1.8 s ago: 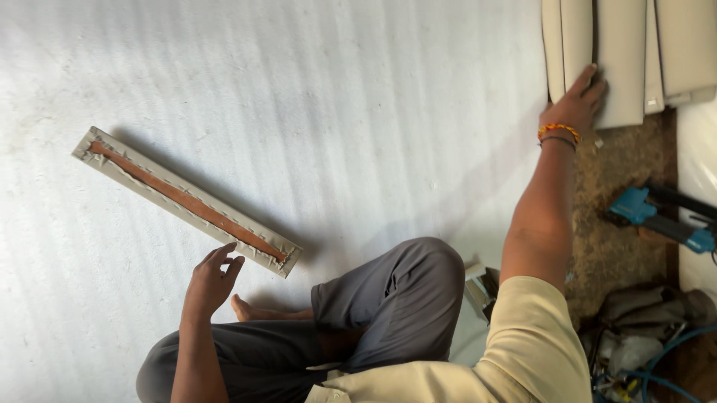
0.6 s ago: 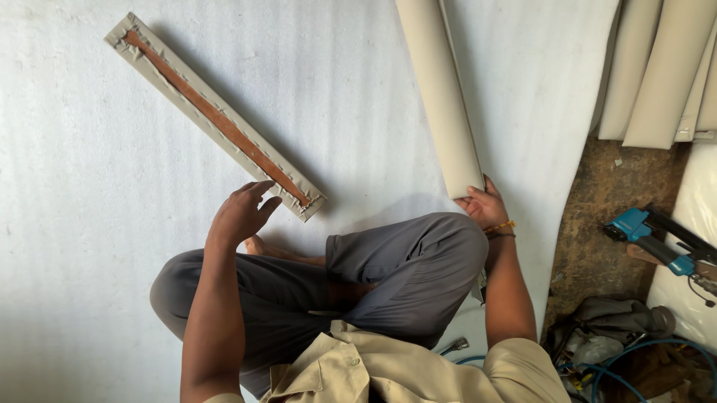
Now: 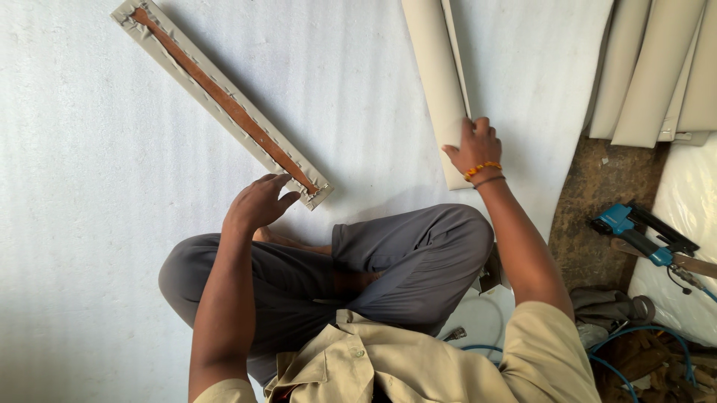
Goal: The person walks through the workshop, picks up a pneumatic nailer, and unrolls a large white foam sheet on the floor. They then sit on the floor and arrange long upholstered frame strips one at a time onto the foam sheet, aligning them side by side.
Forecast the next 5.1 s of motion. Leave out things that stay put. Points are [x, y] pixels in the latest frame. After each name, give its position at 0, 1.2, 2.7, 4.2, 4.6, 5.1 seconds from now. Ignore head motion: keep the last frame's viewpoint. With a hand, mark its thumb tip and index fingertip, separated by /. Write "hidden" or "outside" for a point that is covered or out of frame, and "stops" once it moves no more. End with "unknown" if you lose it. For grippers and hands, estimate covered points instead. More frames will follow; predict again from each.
long beige upholstered strip: [222, 101] [222, 101] [246, 108] [248, 136] stops
beige upholstered strip with dark spot: [435, 81] [408, 85] [414, 55] [346, 120] [348, 129] [344, 119]
left hand: [298, 195]/[289, 177] [305, 180]/[293, 167] [310, 129]/[275, 130] [343, 156]/[342, 148] [336, 161]/[334, 159] [318, 111]/[327, 77]
right hand: [447, 151]/[469, 122] [412, 160]/[438, 110] [427, 129]/[427, 113] [382, 177]/[382, 159] [383, 180]/[379, 167] [390, 179]/[385, 163]

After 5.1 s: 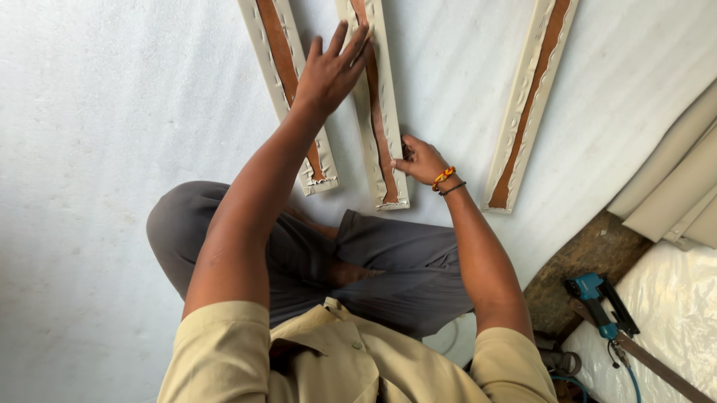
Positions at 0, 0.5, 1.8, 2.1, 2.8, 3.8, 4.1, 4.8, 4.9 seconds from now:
beige upholstered strip with dark spot: [372, 84] [372, 75] [366, 65] [364, 58] [369, 70] [361, 65] [368, 70] [379, 60] [379, 60]
beige upholstered strip: [534, 92] [534, 92] [534, 92] [534, 92] [534, 92] [534, 92] [534, 92] [491, 88] [508, 82]
left hand: [349, 64]/[375, 31] [349, 53]/[354, 49] [349, 33]/[351, 39] [332, 42]/[342, 46] [369, 21]/[349, 30] [335, 44]/[334, 50] [335, 49]/[326, 47] [320, 156]/[322, 137] [347, 153]/[350, 137]
right hand: [392, 163]/[392, 144] [395, 173]/[394, 155] [389, 184]/[397, 167] [390, 191]/[397, 177] [390, 182]/[403, 162] [383, 192]/[396, 173] [373, 181]/[381, 163] [431, 90]/[448, 93] [463, 111]/[475, 116]

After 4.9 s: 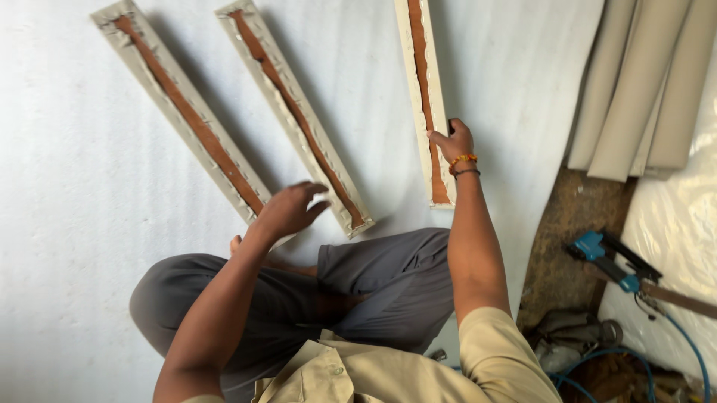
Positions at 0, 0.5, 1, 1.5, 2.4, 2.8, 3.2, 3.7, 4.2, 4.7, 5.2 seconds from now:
beige upholstered strip with dark spot: [295, 118] [295, 118] [295, 118] [295, 118] [295, 118] [295, 118] [295, 118] [295, 118] [295, 118] [306, 119] [342, 97]
beige upholstered strip: [425, 92] [225, 146] [221, 155] [226, 156] [249, 133] [254, 132] [257, 127] [309, 94] [376, 70] [270, 123] [277, 121]
left hand: [323, 201]/[321, 186] [246, 95]/[227, 108] [252, 92]/[251, 101] [253, 83]/[250, 91] [252, 74]/[254, 83] [254, 77]/[258, 86] [254, 72]/[258, 81] [256, 71]/[256, 76] [382, 143]/[356, 120] [300, 137]/[285, 133] [308, 150]/[292, 147]
right hand: [419, 129]/[431, 129] [367, 174]/[368, 152] [368, 186]/[369, 166] [375, 181]/[375, 161] [389, 174]/[384, 156] [383, 172]/[382, 150] [384, 172]/[381, 153] [387, 153]/[384, 141] [400, 134]/[393, 127] [348, 170]/[357, 125] [343, 157]/[376, 112]

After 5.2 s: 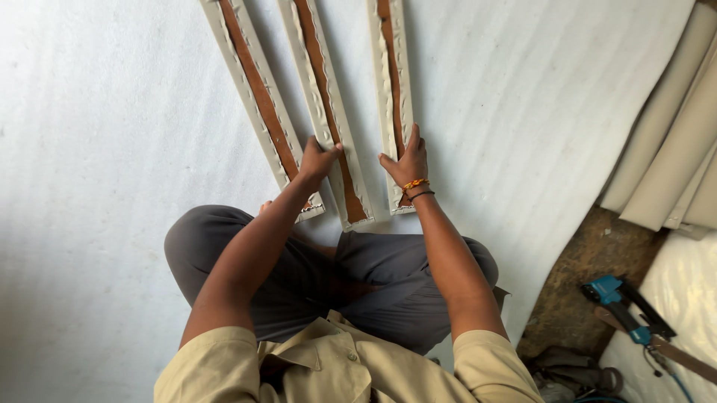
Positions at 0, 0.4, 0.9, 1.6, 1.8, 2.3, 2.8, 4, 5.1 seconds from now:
beige upholstered strip with dark spot: [393, 90] [393, 92] [388, 108] stops
beige upholstered strip: [325, 103] [324, 103] [331, 120] [355, 102] [341, 107] [317, 117] [339, 127] [331, 111] [331, 111]
long beige upholstered strip: hidden hidden hidden hidden hidden hidden hidden [619, 199] [544, 160]
left hand: [345, 138]/[330, 133] [340, 152]/[316, 139] [336, 146]/[315, 125] [360, 150]/[345, 123] [348, 102]/[316, 78] [310, 65]/[301, 56] [367, 126]/[347, 87] [299, 248]/[297, 246] [331, 253]/[327, 259]
right hand: [376, 153]/[418, 115] [369, 153]/[411, 113] [378, 155]/[409, 121] [356, 156]/[361, 138] [355, 168]/[360, 144] [356, 181]/[358, 157] [354, 151]/[356, 136] [552, 207]/[560, 206] [527, 227]/[539, 222]

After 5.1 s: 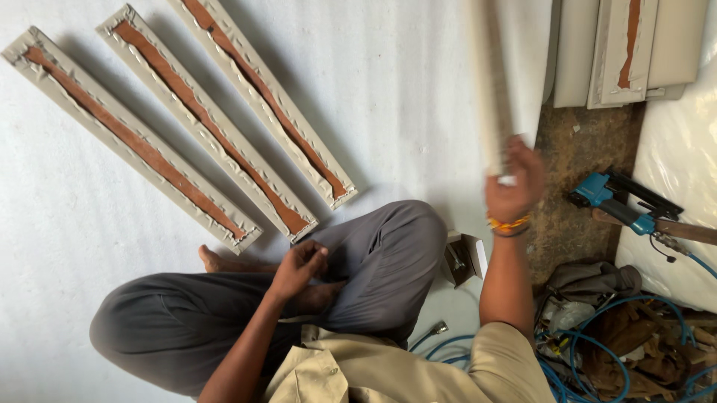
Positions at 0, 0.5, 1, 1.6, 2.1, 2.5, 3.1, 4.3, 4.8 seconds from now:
long beige upholstered strip: [132, 140] [132, 140] [132, 140] [132, 140] [132, 140] [132, 140] [159, 155] [46, 159] [42, 159]
long beige upholstered strip: [491, 78] [374, 122] [390, 123] [356, 148] [362, 124] [319, 107] [300, 81] [187, 93] [174, 94]
left hand: [327, 251]/[327, 257] [357, 169]/[366, 166] [352, 224]/[344, 192] [352, 217]/[339, 190] [355, 199]/[344, 177] [332, 159]/[319, 140] [277, 145]/[211, 134] [209, 156]/[133, 162] [212, 150]/[136, 157]
right hand: [500, 154]/[510, 144] [379, 241]/[372, 225] [394, 127]/[395, 118] [361, 160]/[358, 146] [361, 168]/[365, 122] [350, 174]/[349, 154] [342, 157]/[345, 142] [233, 154]/[237, 138] [213, 154]/[217, 135]

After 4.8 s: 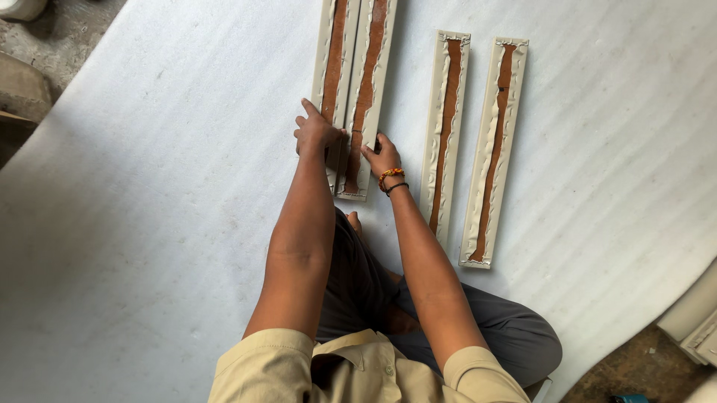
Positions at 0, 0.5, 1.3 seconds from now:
long beige upholstered strip: [335, 67] [331, 90] [332, 93]
long beige upholstered strip: [369, 76] [371, 97] [374, 103]
left hand: [355, 132]/[299, 90] [349, 131]/[316, 101] [363, 129]/[309, 85]
right hand: [353, 135]/[364, 125] [362, 149]/[371, 137] [357, 149]/[387, 134]

